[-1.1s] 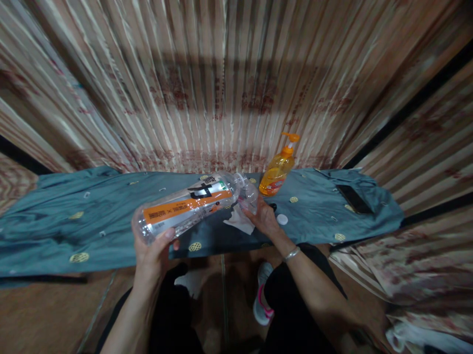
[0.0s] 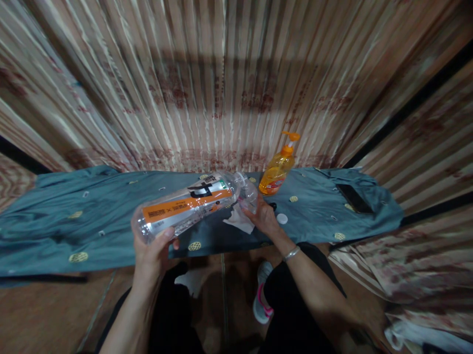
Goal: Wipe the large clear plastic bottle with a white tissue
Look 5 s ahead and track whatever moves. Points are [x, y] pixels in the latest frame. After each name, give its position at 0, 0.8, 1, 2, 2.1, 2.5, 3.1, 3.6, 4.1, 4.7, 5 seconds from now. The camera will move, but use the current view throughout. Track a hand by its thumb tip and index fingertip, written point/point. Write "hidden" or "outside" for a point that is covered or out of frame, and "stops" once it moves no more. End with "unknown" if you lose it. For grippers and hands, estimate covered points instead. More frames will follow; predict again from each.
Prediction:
left hand: [177, 225]/[151, 203] [179, 228]/[153, 204] [181, 230]/[155, 203] [181, 226]/[155, 195] [180, 225]/[154, 195] [179, 229]/[152, 197] [180, 227]/[163, 208] [178, 231]/[165, 217] [177, 228]/[164, 219] [177, 228]/[164, 221] [180, 227]/[164, 216]

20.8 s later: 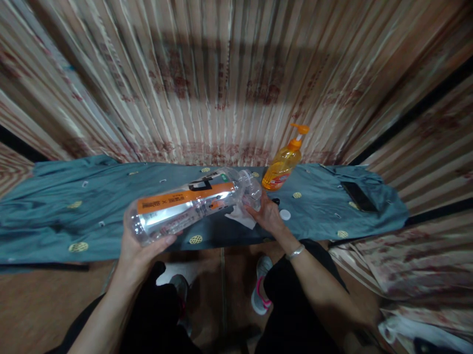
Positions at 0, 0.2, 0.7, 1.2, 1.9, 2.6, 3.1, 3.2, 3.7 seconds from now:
left hand: [175, 236]/[149, 204] [174, 240]/[145, 201] [177, 240]/[140, 201] [182, 239]/[141, 199] [178, 240]/[139, 202] [176, 241]/[140, 201] [172, 243]/[139, 201] stops

